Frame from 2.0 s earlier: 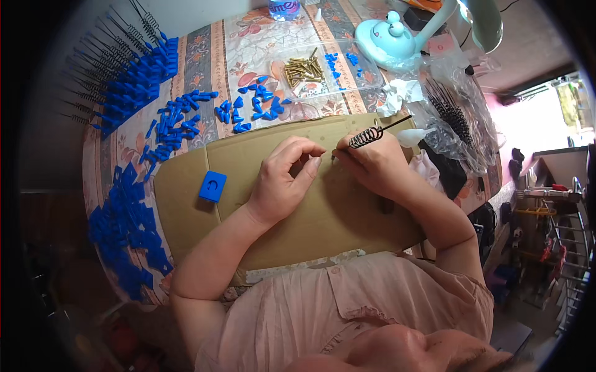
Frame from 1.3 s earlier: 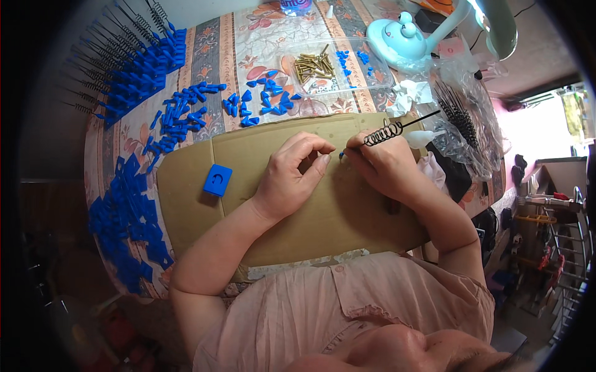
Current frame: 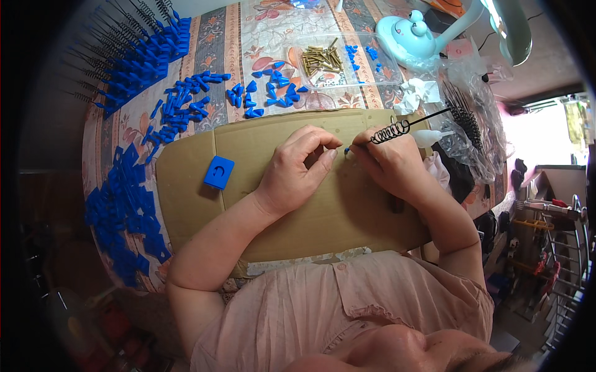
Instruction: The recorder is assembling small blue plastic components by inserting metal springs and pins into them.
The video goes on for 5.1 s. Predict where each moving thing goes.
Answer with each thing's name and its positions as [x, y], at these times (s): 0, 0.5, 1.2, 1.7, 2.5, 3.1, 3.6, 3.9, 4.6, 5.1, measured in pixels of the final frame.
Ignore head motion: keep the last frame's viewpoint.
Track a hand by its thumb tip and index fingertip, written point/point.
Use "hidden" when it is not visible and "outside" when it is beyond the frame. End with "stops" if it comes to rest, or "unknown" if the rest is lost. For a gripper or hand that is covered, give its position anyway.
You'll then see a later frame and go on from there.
black coiled spring rod with blue tip: [391, 132] [394, 126] [385, 124] [391, 127] [403, 129] [405, 130] stops
assembled blue base with spring rod: hidden hidden hidden hidden [154, 65] [160, 65] [180, 90] [231, 118] [243, 120] [237, 117]

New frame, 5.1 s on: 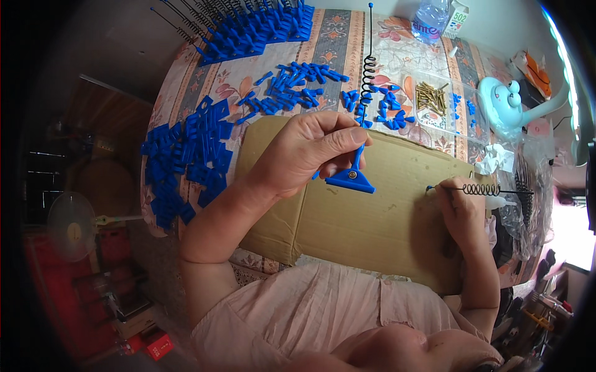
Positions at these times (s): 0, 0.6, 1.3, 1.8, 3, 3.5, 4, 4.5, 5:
black coiled spring rod with blue tip: [481, 190] [482, 188] [481, 190] [472, 187] [458, 174] [458, 163] [449, 164] [405, 132] [412, 153]
assembled blue base with spring rod: [361, 123] [282, 40] [275, 37] [267, 36] hidden hidden hidden hidden hidden
left hand: [360, 131]/[368, 143] [280, 47]/[283, 42] [276, 36]/[275, 35] [266, 34]/[264, 31] [398, 143]/[407, 134] [478, 184]/[486, 158] [457, 179]/[466, 164] [400, 125]/[403, 113] [400, 153]/[409, 136]
right hand: [439, 190]/[443, 189] [440, 190]/[444, 188] [439, 192]/[443, 190] [435, 189]/[440, 189] [430, 187]/[438, 185] [429, 185]/[436, 186] [428, 187]/[435, 184] [454, 182]/[460, 185] [452, 184]/[460, 184]

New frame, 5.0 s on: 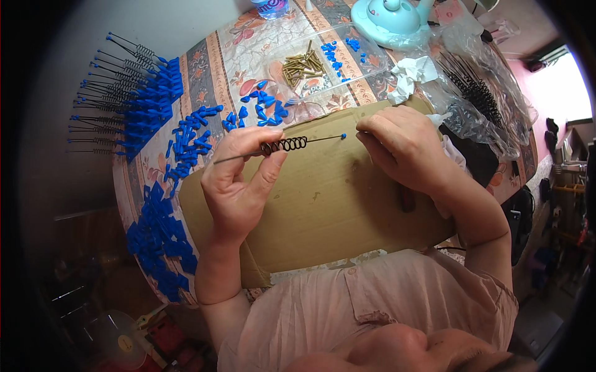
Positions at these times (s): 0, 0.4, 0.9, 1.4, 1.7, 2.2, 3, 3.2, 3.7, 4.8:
black coiled spring rod with blue tip: [284, 145] [299, 161] [310, 175] [312, 175] [321, 188] [358, 142] [347, 137] [349, 136] [348, 133] [274, 148]
blue plastic square base bracket: [226, 197] [226, 197] [226, 197] [226, 197] [226, 197] [227, 191] [228, 183] [227, 181] [230, 174] [217, 170]
left hand: [274, 153]/[270, 133] [292, 168]/[294, 150] [300, 183]/[309, 168] [302, 184]/[314, 167] [315, 191]/[326, 167] [241, 159]/[231, 132] [238, 191]/[225, 165] [238, 188]/[223, 160] [242, 184]/[228, 157] [208, 170]/[220, 156]
right hand: [362, 138]/[370, 133] [365, 136]/[372, 131] [365, 134]/[371, 129] [363, 144]/[366, 142] [359, 159]/[349, 149] [355, 153]/[354, 146] [354, 148]/[351, 141] [355, 147]/[352, 140] [355, 146]/[352, 140] [346, 137]/[342, 133]

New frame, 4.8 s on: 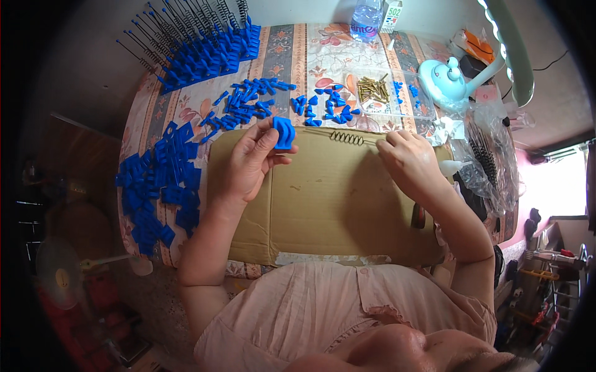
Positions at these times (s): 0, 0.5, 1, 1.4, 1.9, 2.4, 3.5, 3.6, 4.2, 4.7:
black coiled spring rod with blue tip: [347, 138] [339, 172] [339, 172] [339, 172] [349, 168] [356, 141] stops
blue plastic square base bracket: [283, 134] [302, 144] [317, 173] [303, 168] [303, 168] [303, 168] [324, 175] [324, 175] [326, 177] [328, 178]
small blue plastic stem: hidden hidden hidden hidden hidden [278, 132] [316, 177] [316, 177] [322, 174] hidden
left hand: [271, 130]/[283, 125] [285, 138]/[304, 137] [320, 176]/[323, 166] [282, 146]/[281, 138] [263, 110]/[265, 103] [276, 137]/[283, 122] [303, 181]/[310, 173] [303, 182]/[311, 174] [314, 178]/[311, 172] [320, 173]/[324, 167]
right hand: [388, 156]/[386, 152] [335, 119]/[340, 119] [355, 85]/[357, 86] [326, 148]/[334, 141] [367, 176]/[372, 170] [352, 160]/[356, 149] [337, 188]/[338, 170] stops

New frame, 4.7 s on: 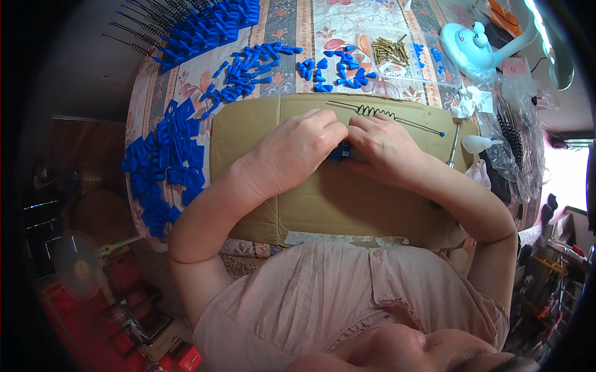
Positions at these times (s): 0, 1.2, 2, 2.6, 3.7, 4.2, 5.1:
blue plastic square base bracket: [341, 150] [337, 144] [358, 146] [359, 152] [355, 149] [339, 132] [347, 137]
small blue plastic stem: hidden [335, 143] [335, 160] [351, 163] [341, 135] [327, 116] [330, 128]
left hand: [331, 145]/[336, 138] [316, 158]/[317, 127] [338, 154]/[348, 121] [338, 151]/[347, 125] [335, 147]/[351, 131] [322, 131]/[336, 113] [332, 140]/[342, 115]
right hand: [354, 164]/[354, 144] [350, 161]/[355, 136] [371, 170]/[374, 156] [374, 156]/[368, 154] [376, 155]/[366, 136] [399, 63]/[401, 60] [368, 155]/[370, 146]

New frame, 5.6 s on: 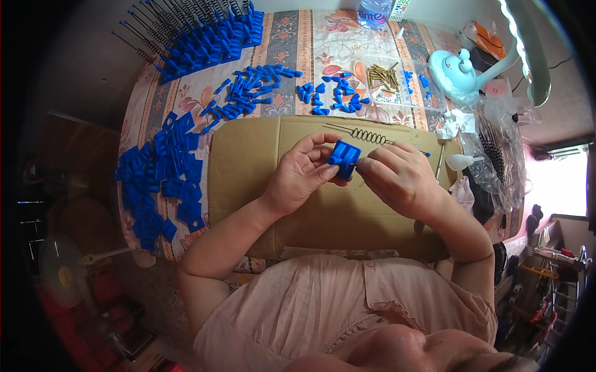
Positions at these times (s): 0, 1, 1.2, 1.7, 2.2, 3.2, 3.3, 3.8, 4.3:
blue plastic square base bracket: [345, 159] [348, 164] [351, 166] [351, 169] [348, 168] [352, 178] [353, 179] [355, 188] [364, 201]
small blue plastic stem: [334, 160] [342, 165] [344, 167] [351, 177] [344, 172] [354, 191] [356, 193] [366, 206] [374, 214]
brass screw pin: [355, 165] [359, 173] [360, 175] [363, 178] [360, 176] hidden hidden hidden hidden
left hand: [338, 167]/[340, 136] [340, 173]/[345, 143] [343, 173]/[347, 143] [346, 181]/[348, 149] [345, 178]/[345, 145] [348, 190]/[356, 159] [352, 191]/[360, 158] [352, 200]/[360, 166] [370, 132]/[367, 126]
right hand: [367, 177]/[366, 170] [360, 187]/[360, 166] [365, 183]/[367, 171] [368, 189]/[371, 183] [365, 184]/[369, 180] [360, 194]/[374, 185] [364, 195]/[375, 185] [371, 203]/[361, 183] [378, 209]/[377, 194]

